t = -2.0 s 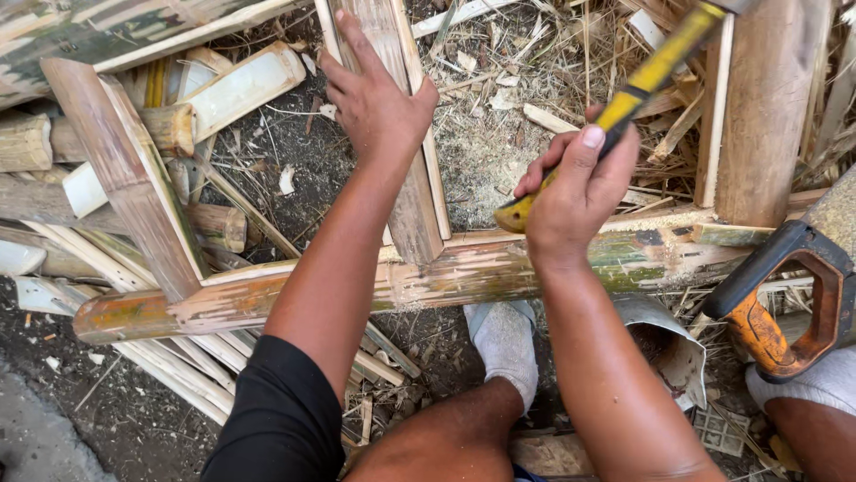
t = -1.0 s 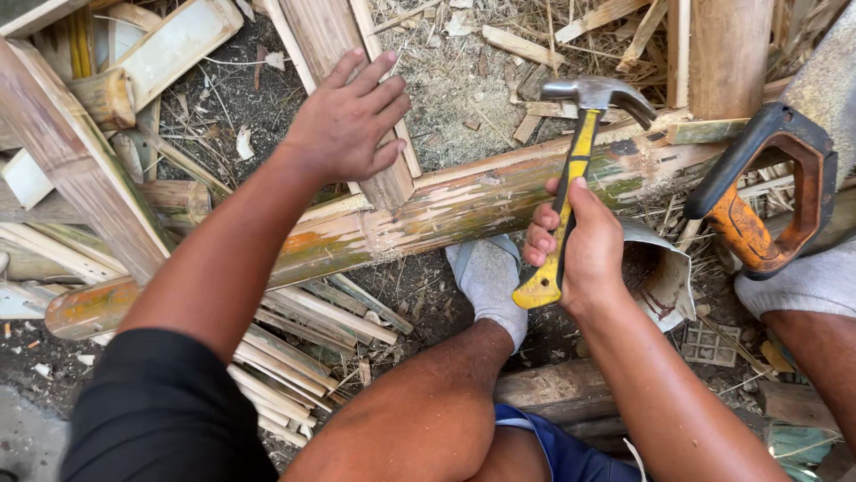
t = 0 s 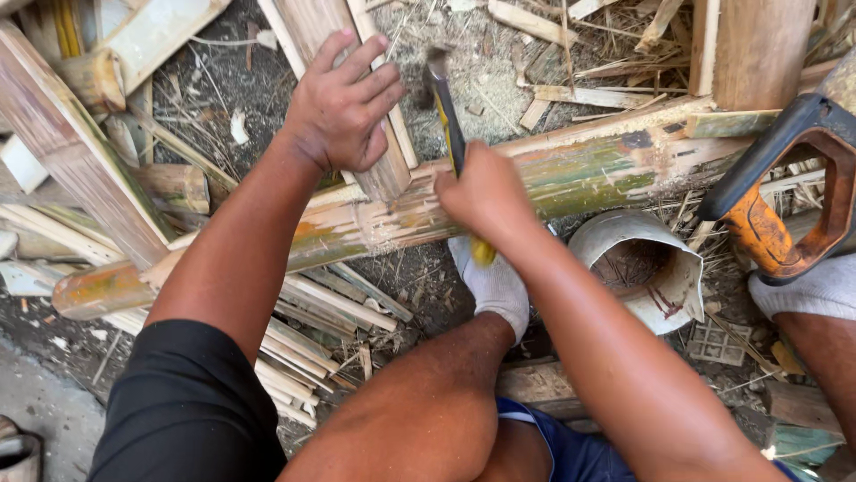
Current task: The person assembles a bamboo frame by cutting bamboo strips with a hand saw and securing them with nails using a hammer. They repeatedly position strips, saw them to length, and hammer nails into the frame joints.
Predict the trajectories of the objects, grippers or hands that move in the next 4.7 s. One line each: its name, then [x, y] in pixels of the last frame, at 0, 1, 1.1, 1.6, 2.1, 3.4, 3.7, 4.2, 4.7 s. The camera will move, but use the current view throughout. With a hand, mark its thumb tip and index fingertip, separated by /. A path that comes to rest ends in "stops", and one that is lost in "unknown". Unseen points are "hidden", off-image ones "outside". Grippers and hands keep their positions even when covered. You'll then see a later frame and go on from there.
yellow and black claw hammer: [455, 141] [479, 119] [510, 125] [640, 152] [514, 177] [620, 189] [495, 213] [597, 195] [502, 168]
left hand: [373, 123]/[394, 82] [384, 113]/[404, 72] [379, 106]/[398, 67] [375, 113]/[396, 72] stops
right hand: [437, 169]/[467, 161] [462, 121]/[479, 156] [504, 132]/[492, 151] [659, 152]/[617, 164] [510, 161]/[488, 186] [614, 194]/[582, 195] [495, 216]/[473, 226] [562, 192]/[531, 200] [502, 174]/[488, 190]

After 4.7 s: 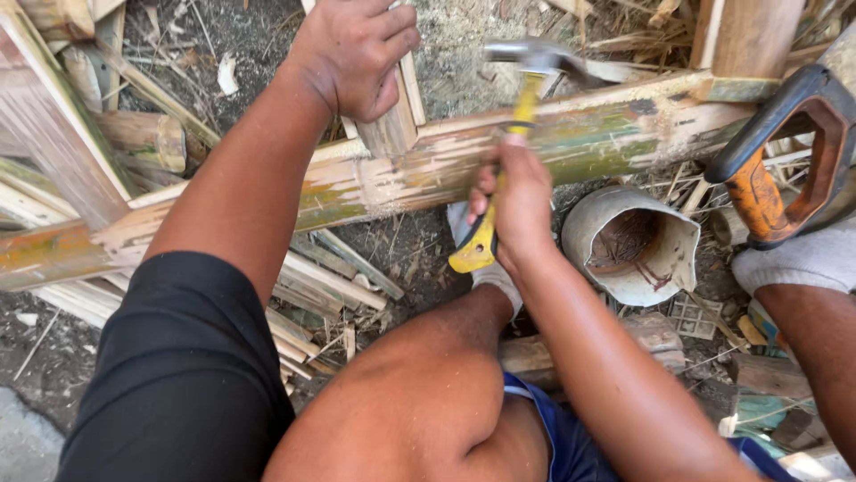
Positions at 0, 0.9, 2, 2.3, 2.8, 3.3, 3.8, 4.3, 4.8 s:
yellow and black claw hammer: [515, 137] [466, 153] [582, 60] outside [543, 10] [498, 8] [618, 14] [597, 44] [421, 46]
left hand: [381, 75]/[405, 41] [383, 82]/[406, 41] [397, 91]/[404, 31] [390, 90]/[408, 40] [388, 91]/[404, 43] [386, 100]/[403, 49] [383, 99]/[397, 51] [377, 94]/[394, 47] [386, 105]/[396, 64]
right hand: [516, 143]/[500, 159] [486, 144]/[472, 166] [587, 61]/[557, 90] outside [541, 13]/[505, 39] [490, 14]/[477, 41] [608, 18]/[569, 36] [593, 45]/[551, 59] [432, 50]/[415, 71]

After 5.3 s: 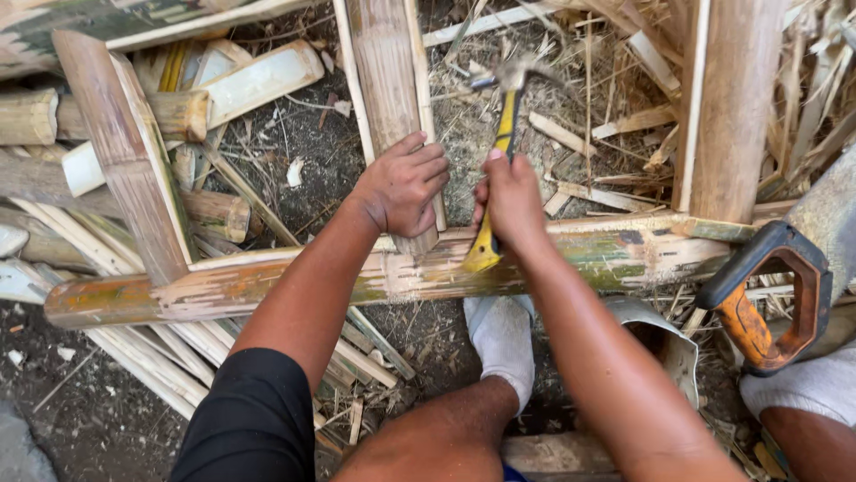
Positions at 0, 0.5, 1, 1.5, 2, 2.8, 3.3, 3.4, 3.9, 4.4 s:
yellow and black claw hammer: [502, 150] [358, 74] [405, 62] [348, 77] [416, 39] [403, 26] [451, 28] [495, 34] [470, 73] [513, 74]
left hand: [426, 200]/[443, 169] [427, 207]/[438, 175] [425, 209]/[431, 183] [430, 208]/[429, 183] [425, 203]/[428, 176] [418, 199]/[436, 166] [416, 206]/[434, 175] [416, 209]/[438, 176] [428, 205]/[452, 174] [425, 204]/[446, 173]
right hand: [493, 147]/[487, 168] [476, 88]/[495, 68] [504, 80]/[523, 71] [480, 49]/[513, 60] [527, 50]/[543, 73] [488, 60]/[505, 66] [512, 87]/[520, 61] [511, 112]/[504, 118] [453, 106]/[432, 125] [492, 102]/[474, 106]

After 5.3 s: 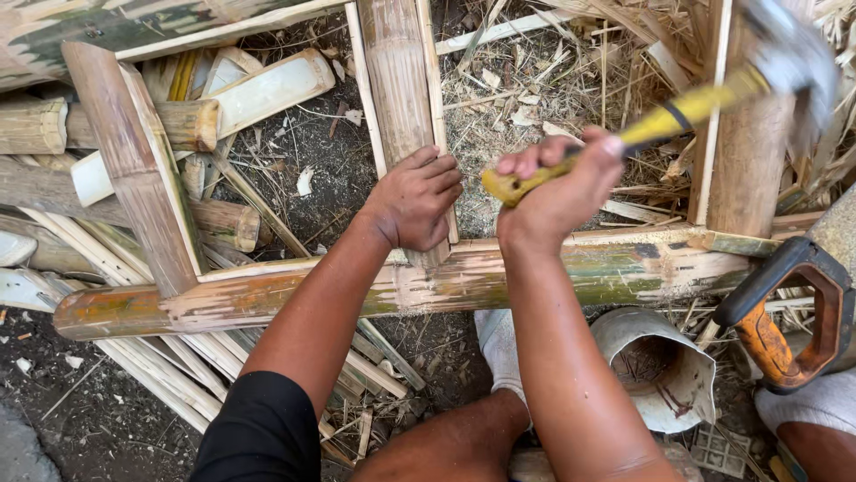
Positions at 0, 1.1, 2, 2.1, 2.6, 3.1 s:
yellow and black claw hammer: [655, 126] [655, 457] outside outside hidden hidden
hand saw with orange and black handle: [827, 248] [827, 248] outside outside outside outside
left hand: [440, 211]/[457, 182] [424, 230]/[420, 218] outside outside/[748, 445] outside outside
right hand: [598, 146]/[570, 140] [592, 292]/[612, 286] [701, 233]/[777, 212] [660, 251]/[703, 232] [785, 332]/[834, 330] [773, 238]/[823, 209]

